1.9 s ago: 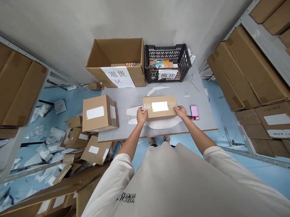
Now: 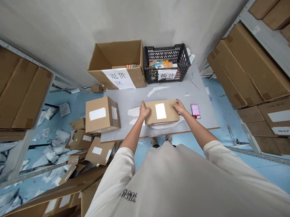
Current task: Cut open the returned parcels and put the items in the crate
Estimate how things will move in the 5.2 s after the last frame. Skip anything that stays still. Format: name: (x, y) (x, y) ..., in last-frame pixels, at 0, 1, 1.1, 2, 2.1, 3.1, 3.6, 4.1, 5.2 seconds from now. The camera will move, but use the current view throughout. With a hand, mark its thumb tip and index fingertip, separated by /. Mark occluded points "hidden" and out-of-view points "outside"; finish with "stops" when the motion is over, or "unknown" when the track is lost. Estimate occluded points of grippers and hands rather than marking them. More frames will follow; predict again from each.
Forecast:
small oblong taped cardboard parcel: (161, 112) (160, 107) (160, 107) (152, 104) (151, 105) (165, 100) (163, 100) (151, 99) (159, 105)
right hand: (172, 107)/(175, 99) (175, 104)/(177, 104) (174, 106)/(176, 106) (167, 105)/(164, 101) (165, 105)/(161, 101) (174, 101)/(175, 94) (174, 101)/(174, 98) (165, 97)/(159, 97) (174, 110)/(174, 106)

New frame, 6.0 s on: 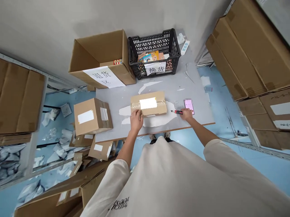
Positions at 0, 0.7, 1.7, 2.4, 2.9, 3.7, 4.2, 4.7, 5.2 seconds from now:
red and black utility knife: (178, 112) (173, 95) (106, 118) (108, 118) (131, 112) (173, 103) (183, 101) (182, 108) (174, 102)
left hand: (142, 115)/(142, 110) (142, 116)/(143, 110) (143, 119)/(145, 111) (143, 119)/(144, 111) (143, 118)/(144, 111) (149, 114)/(147, 106) (155, 114)/(154, 102) (155, 115)/(154, 103) (154, 115)/(154, 105)
right hand: (181, 115)/(180, 112) (179, 94)/(177, 95) (142, 105)/(143, 103) (142, 105)/(144, 103) (157, 102)/(158, 102) (181, 99)/(183, 99) (182, 101)/(183, 102) (183, 108)/(182, 109) (172, 100)/(172, 100)

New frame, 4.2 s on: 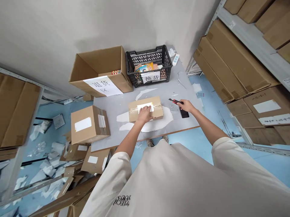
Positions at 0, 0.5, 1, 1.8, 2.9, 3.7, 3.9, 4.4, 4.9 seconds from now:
red and black utility knife: (177, 102) (176, 111) (166, 104) (169, 107) (168, 107) (171, 100) (160, 98) (152, 99) (157, 106)
left hand: (153, 118)/(151, 107) (152, 119)/(151, 108) (152, 120)/(151, 109) (153, 118)/(151, 107) (150, 107)/(150, 99) (150, 108)/(149, 101) (147, 114)/(146, 107) (142, 122)/(143, 117) (142, 111)/(142, 106)
right hand: (177, 104)/(178, 105) (178, 112)/(178, 112) (167, 104)/(168, 104) (167, 108)/(172, 109) (169, 108)/(167, 105) (172, 102)/(171, 100) (161, 101)/(160, 98) (153, 101)/(154, 100) (158, 109)/(159, 108)

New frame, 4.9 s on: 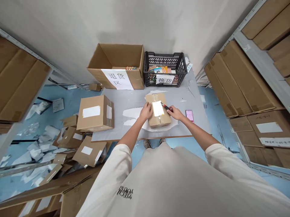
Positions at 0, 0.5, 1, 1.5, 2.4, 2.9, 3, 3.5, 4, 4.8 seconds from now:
small oblong taped cardboard parcel: (158, 110) (156, 110) (152, 109) (147, 112) stops
red and black utility knife: (167, 107) (173, 102) (171, 106) (170, 113) (170, 112) (174, 113) (173, 112) (169, 114) (173, 111) (166, 115)
left hand: (151, 110)/(151, 105) (166, 112)/(159, 103) (153, 122)/(159, 108) (158, 122)/(159, 112) (156, 123)/(158, 112) (156, 115)/(158, 106) (154, 111)/(156, 103) (153, 110)/(154, 102) (154, 109)/(154, 103) (140, 124)/(134, 110)
right hand: (167, 110)/(168, 110) (172, 104)/(174, 105) (169, 104)/(171, 107) (169, 110)/(171, 115) (170, 114)/(170, 115) (172, 113)/(174, 113) (173, 112)/(173, 112) (170, 116)/(168, 114) (173, 114)/(172, 111) (165, 115)/(166, 114)

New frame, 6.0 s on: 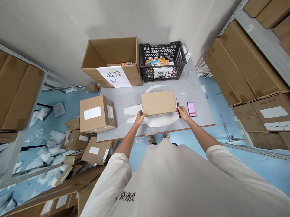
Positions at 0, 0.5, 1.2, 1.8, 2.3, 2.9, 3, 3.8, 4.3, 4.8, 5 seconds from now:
red and black utility knife: (178, 107) (180, 108) (182, 100) (170, 94) (154, 97) (165, 97) (170, 96) (185, 94) (183, 96) (179, 97) (182, 100)
left hand: (146, 112)/(143, 110) (147, 112)/(145, 111) (146, 110)/(144, 104) (150, 113)/(151, 104) (150, 114)/(151, 105) (150, 113)/(150, 104) (150, 112)/(150, 105) (156, 108)/(155, 102) (165, 109)/(165, 98) stops
right hand: (176, 105)/(178, 107) (178, 105)/(179, 107) (181, 98)/(181, 100) (171, 95)/(170, 97) (154, 98)/(154, 97) (165, 97)/(166, 97) (170, 96)/(171, 97) (189, 95)/(189, 97) (184, 97)/(183, 98) (180, 98)/(180, 99) (182, 101)/(182, 103)

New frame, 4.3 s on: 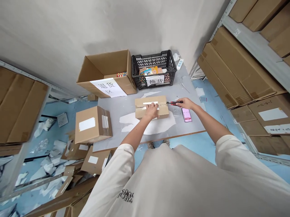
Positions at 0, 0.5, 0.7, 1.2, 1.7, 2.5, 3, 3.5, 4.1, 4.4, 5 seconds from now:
red and black utility knife: (174, 103) (172, 104) (174, 107) (176, 104) (173, 107) (182, 99) (173, 106) (174, 105) (172, 102) (177, 96) (157, 98)
left hand: (158, 117)/(158, 106) (157, 117)/(157, 107) (157, 117)/(157, 107) (154, 106)/(156, 100) (155, 104)/(155, 99) (154, 104)/(154, 99) (154, 104)/(154, 98) (154, 104)/(154, 98) (153, 104)/(154, 99) (154, 105)/(154, 99) (148, 119)/(148, 115)
right hand: (175, 104)/(175, 105) (173, 105)/(173, 106) (174, 108)/(175, 109) (178, 105)/(177, 105) (174, 109)/(172, 106) (181, 101)/(180, 98) (175, 108)/(172, 104) (174, 107)/(173, 103) (173, 105)/(171, 101) (178, 98)/(177, 95) (158, 100)/(158, 100)

